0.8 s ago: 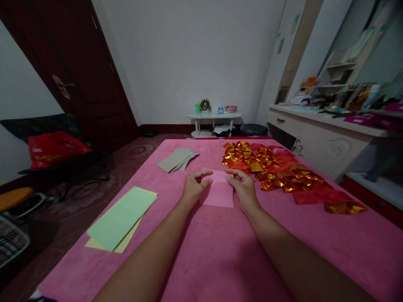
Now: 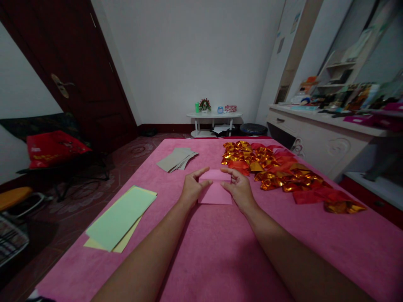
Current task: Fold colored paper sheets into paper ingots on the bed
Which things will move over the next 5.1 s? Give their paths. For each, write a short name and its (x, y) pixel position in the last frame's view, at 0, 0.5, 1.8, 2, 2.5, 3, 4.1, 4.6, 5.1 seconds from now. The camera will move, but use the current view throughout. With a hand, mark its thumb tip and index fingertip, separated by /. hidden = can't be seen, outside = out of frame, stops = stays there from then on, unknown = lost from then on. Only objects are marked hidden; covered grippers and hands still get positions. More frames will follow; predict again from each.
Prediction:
pink paper sheet: (215, 186) (218, 184) (219, 191) (219, 190) (218, 189) (218, 192) (218, 177) (226, 186) (227, 173)
left hand: (214, 181)/(209, 167) (213, 181)/(212, 171) (215, 180)/(212, 180) (211, 176)/(212, 180) (211, 178)/(209, 174) (207, 186)/(207, 176) (208, 175)/(203, 175) (209, 182)/(211, 185) (209, 178)/(214, 176)
right hand: (222, 183)/(222, 170) (226, 177)/(225, 170) (225, 179)/(225, 175) (227, 178)/(225, 174) (225, 179)/(225, 172) (225, 183)/(226, 172) (235, 168)/(228, 168) (225, 176)/(222, 174) unknown

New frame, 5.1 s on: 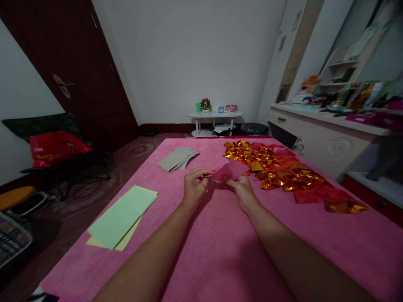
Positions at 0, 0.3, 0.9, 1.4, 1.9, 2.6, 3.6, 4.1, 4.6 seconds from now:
pink paper sheet: (228, 172) (227, 171) (224, 179) (221, 180) (213, 178) (214, 180) (225, 195) (219, 179) (214, 181)
left hand: (210, 177)/(214, 175) (211, 175)/(217, 171) (213, 181)/(219, 176) (207, 170)/(207, 169) (198, 167)/(198, 171) (199, 169)/(195, 163) (218, 185)/(217, 183) (209, 172)/(207, 172) (203, 168)/(206, 174)

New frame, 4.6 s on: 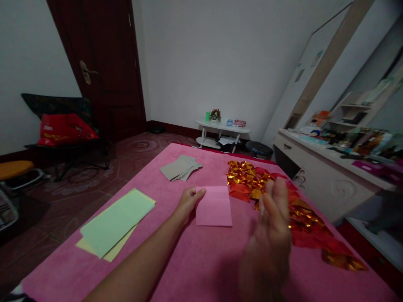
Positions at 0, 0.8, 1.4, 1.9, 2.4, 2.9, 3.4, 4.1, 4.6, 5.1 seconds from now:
pink paper sheet: (214, 206) (213, 202) (224, 193) (217, 200) (213, 198) (220, 196) (223, 196) (220, 197) (221, 201) (218, 198)
left hand: (206, 190)/(208, 195) (208, 192)/(204, 187) (204, 186)/(205, 185) (212, 195)/(212, 193) (209, 194)/(206, 193) (207, 191)/(207, 186) (208, 191)/(207, 194) (205, 196)/(217, 192) (215, 219)/(219, 207) (214, 203)/(208, 210)
right hand: (251, 198)/(252, 183) (226, 202)/(227, 193) (234, 200)/(233, 204) (227, 203)/(226, 206) (229, 206)/(230, 191) (232, 199)/(228, 206) (231, 201)/(232, 212) (228, 203)/(228, 201) (234, 201)/(231, 199) (230, 204)/(233, 213)

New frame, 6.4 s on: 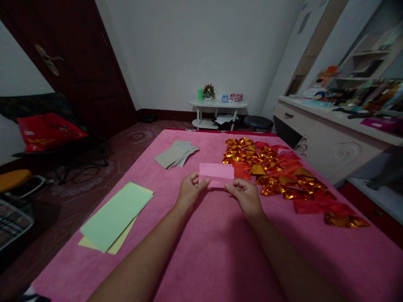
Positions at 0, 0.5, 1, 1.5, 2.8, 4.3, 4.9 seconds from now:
pink paper sheet: (217, 174) (218, 181) (220, 186) (216, 189) (216, 192) (217, 190) (218, 188)
left hand: (213, 180)/(209, 173) (218, 187)/(215, 183) (214, 183)/(212, 189) (207, 184)/(200, 195) (223, 233)/(217, 198) (213, 195)/(207, 173) (217, 201)/(210, 170)
right hand: (226, 184)/(229, 187) (223, 187)/(231, 171) (223, 186)/(223, 190) (225, 185)/(227, 191) (228, 203)/(226, 186) (229, 192)/(232, 178) (233, 193)/(230, 189)

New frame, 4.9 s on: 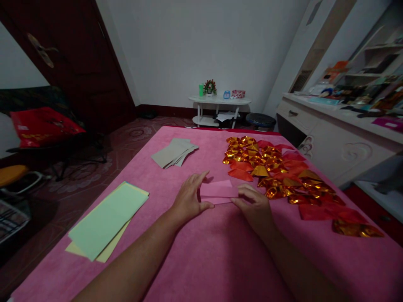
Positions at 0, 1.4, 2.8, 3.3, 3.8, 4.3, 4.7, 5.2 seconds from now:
pink paper sheet: (218, 191) (212, 195) (212, 192) (212, 192) (212, 193) (214, 201) (217, 197) (214, 201)
left hand: (217, 205)/(210, 171) (203, 204)/(197, 210) (202, 225)/(204, 207) (210, 209)/(209, 210) (210, 206)/(210, 207) (201, 186)/(198, 198) (205, 190)/(199, 177) (208, 195)/(207, 183)
right hand: (235, 197)/(231, 192) (228, 203)/(232, 209) (215, 227)/(207, 207) (226, 211)/(220, 204) (224, 202)/(220, 209) (231, 194)/(229, 203) (237, 187)/(236, 183) (226, 199)/(224, 190)

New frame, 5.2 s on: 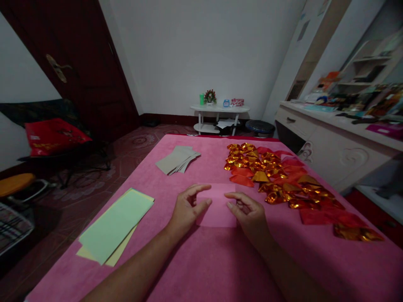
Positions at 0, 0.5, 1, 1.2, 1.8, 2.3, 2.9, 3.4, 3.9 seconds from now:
pink paper sheet: (217, 206) (217, 205) (217, 200) (218, 196) (220, 200) (220, 200) (219, 211) (219, 209) (218, 208)
left hand: (211, 200)/(210, 188) (212, 204)/(213, 192) (213, 203)/(213, 200) (212, 202)/(213, 202) (212, 202)/(210, 194) (212, 202)/(211, 202) (219, 210)/(220, 212) (212, 202)/(211, 204) (206, 200)/(207, 201)
right hand: (228, 203)/(225, 195) (228, 205)/(226, 191) (230, 202)/(227, 198) (231, 202)/(231, 201) (231, 202)/(233, 193) (231, 200)/(229, 201) (222, 207)/(217, 211) (227, 203)/(226, 207) (230, 201)/(230, 206)

